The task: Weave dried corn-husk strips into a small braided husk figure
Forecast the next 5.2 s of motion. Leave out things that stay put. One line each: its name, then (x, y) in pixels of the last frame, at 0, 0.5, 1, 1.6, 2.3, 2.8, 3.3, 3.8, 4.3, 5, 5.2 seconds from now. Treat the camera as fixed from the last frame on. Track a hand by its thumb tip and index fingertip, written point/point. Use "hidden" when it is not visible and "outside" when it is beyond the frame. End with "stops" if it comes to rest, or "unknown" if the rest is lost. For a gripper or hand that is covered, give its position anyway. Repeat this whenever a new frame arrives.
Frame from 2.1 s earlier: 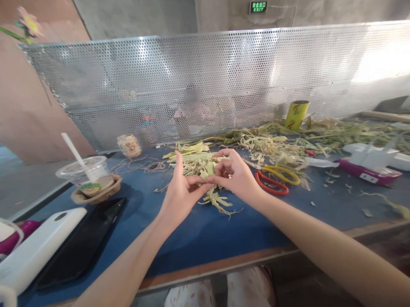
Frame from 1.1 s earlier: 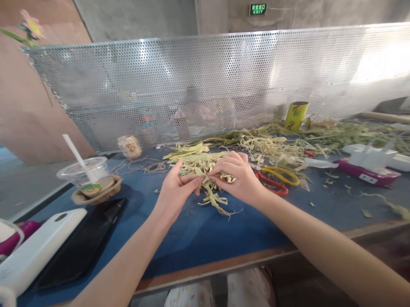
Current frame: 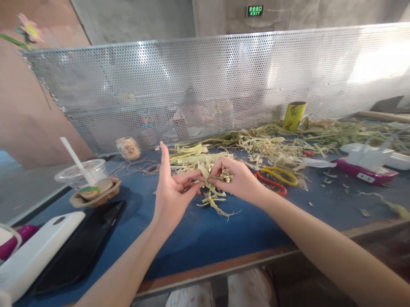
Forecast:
small corn-husk braid with loose strip ends: (207, 178) (207, 179) (206, 179) (205, 176) (206, 175) (203, 179) (202, 175) (199, 173) (202, 178) stops
left hand: (207, 181)/(159, 147) (208, 183)/(166, 145) (202, 178)/(169, 146) (200, 179)/(169, 147) (206, 182)/(175, 154) (207, 184)/(169, 152) (203, 176)/(160, 146) (194, 169)/(152, 144) (205, 175)/(174, 148) (206, 176)/(171, 150) (203, 173)/(165, 150)
right hand: (212, 180)/(216, 179) (212, 181)/(213, 178) (206, 178)/(205, 168) (202, 185)/(202, 173) (210, 176)/(210, 169) (207, 179)/(202, 173) (208, 180)/(204, 157) (212, 173)/(210, 156) (205, 170)/(207, 180) (213, 160)/(217, 171) (202, 183)/(197, 174)

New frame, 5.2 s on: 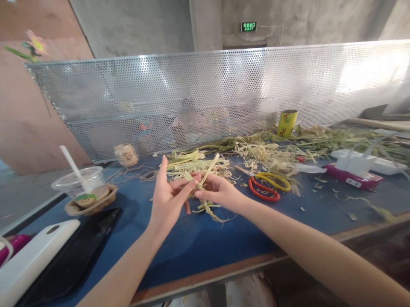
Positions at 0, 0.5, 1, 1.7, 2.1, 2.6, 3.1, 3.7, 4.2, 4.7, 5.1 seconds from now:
left hand: (198, 180)/(162, 158) (196, 180)/(150, 155) (201, 189)/(167, 157) (203, 191)/(169, 158) (199, 197)/(172, 158) (201, 189)/(165, 160) (206, 190)/(164, 157) (199, 185)/(164, 157) (195, 184)/(176, 168) (197, 184)/(175, 166) (196, 183)/(166, 156)
right hand: (196, 190)/(193, 181) (195, 192)/(197, 188) (197, 187)/(202, 185) (202, 177)/(194, 177) (203, 176)/(193, 174) (200, 178)/(189, 175) (199, 177)/(194, 167) (205, 186)/(196, 159) (206, 187)/(192, 186) (202, 187)/(203, 189) (203, 183)/(208, 186)

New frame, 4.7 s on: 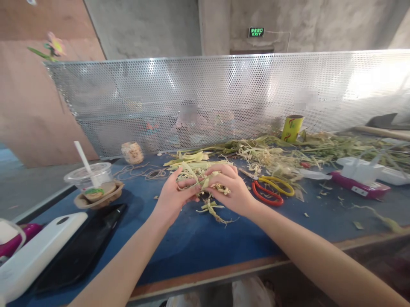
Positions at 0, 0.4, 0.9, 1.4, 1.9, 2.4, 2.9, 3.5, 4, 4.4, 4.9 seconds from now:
left hand: (202, 184)/(181, 166) (201, 183)/(173, 155) (201, 183)/(172, 158) (206, 189)/(180, 162) (205, 188)/(172, 160) (207, 185)/(180, 164) (202, 186)/(179, 167) (207, 184)/(188, 163) (206, 184)/(190, 167) (203, 182)/(189, 165) (204, 189)/(187, 160)
right hand: (207, 187)/(208, 189) (208, 184)/(212, 186) (212, 185)/(208, 180) (208, 187)/(200, 190) (207, 184)/(206, 177) (209, 182)/(215, 181) (210, 190)/(196, 188) (208, 184)/(216, 184) (208, 187)/(203, 190) (208, 187)/(205, 190) (209, 187)/(212, 182)

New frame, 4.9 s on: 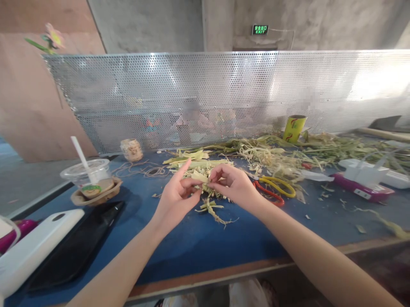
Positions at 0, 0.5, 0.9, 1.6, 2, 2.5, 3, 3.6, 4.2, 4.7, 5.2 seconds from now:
left hand: (204, 188)/(187, 159) (205, 188)/(181, 155) (205, 193)/(181, 156) (207, 189)/(180, 150) (200, 182)/(176, 149) (203, 186)/(187, 151) (203, 185)/(179, 150) (206, 184)/(181, 151) (198, 183)/(181, 154) (207, 187)/(168, 150) (201, 181)/(158, 151)
right hand: (209, 186)/(212, 182) (210, 190)/(212, 179) (211, 189)/(209, 178) (207, 188)/(207, 178) (204, 197)/(199, 172) (207, 185)/(210, 180) (204, 192)/(206, 180) (208, 180)/(211, 174) (207, 185)/(199, 181) (208, 190)/(205, 155) (210, 184)/(207, 154)

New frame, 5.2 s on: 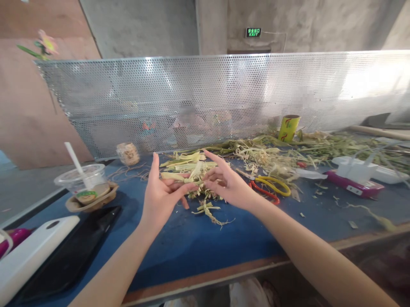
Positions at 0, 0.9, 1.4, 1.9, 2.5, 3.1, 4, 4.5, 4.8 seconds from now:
small corn-husk braid with loose strip ends: (197, 183) (198, 187) (198, 187) (199, 183) (199, 187) (197, 186) (200, 191) (201, 191) (200, 187)
left hand: (196, 183)/(153, 155) (204, 197)/(160, 158) (195, 182)/(163, 153) (199, 184)/(172, 160) (204, 186)/(172, 158) (204, 190)/(170, 159) (204, 196)/(159, 156) (205, 197)/(166, 160) (205, 194)/(161, 162)
right hand: (206, 186)/(202, 157) (200, 195)/(201, 189) (198, 192)/(201, 194) (206, 180)/(196, 183) (206, 184)/(199, 173) (203, 191)/(204, 174) (199, 200)/(201, 201) (199, 197)/(203, 196) (198, 192)/(205, 192)

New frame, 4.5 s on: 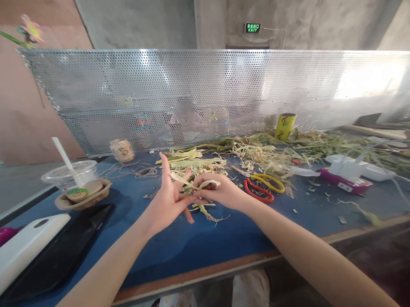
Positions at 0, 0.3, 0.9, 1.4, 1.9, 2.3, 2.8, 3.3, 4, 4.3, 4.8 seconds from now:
small corn-husk braid with loose strip ends: (195, 188) (195, 184) (193, 185) (194, 183) (195, 184) (194, 184) (193, 184) (190, 182) stops
left hand: (200, 195)/(159, 156) (199, 191)/(155, 159) (192, 181)/(159, 155) (195, 191)/(164, 160) (200, 190)/(158, 155) (198, 187)/(158, 154) (200, 187)/(177, 157) (198, 187)/(182, 159) (191, 180)/(187, 167) (191, 182)/(191, 180) (193, 181)/(190, 174)
right hand: (194, 195)/(197, 193) (193, 190)/(200, 190) (196, 185)/(201, 189) (194, 185)/(201, 186) (199, 173)/(192, 181) (198, 177)/(186, 167) (199, 181)/(187, 173) (196, 185)/(186, 171) (205, 179)/(197, 166) (200, 190)/(191, 190) (197, 191)/(195, 197)

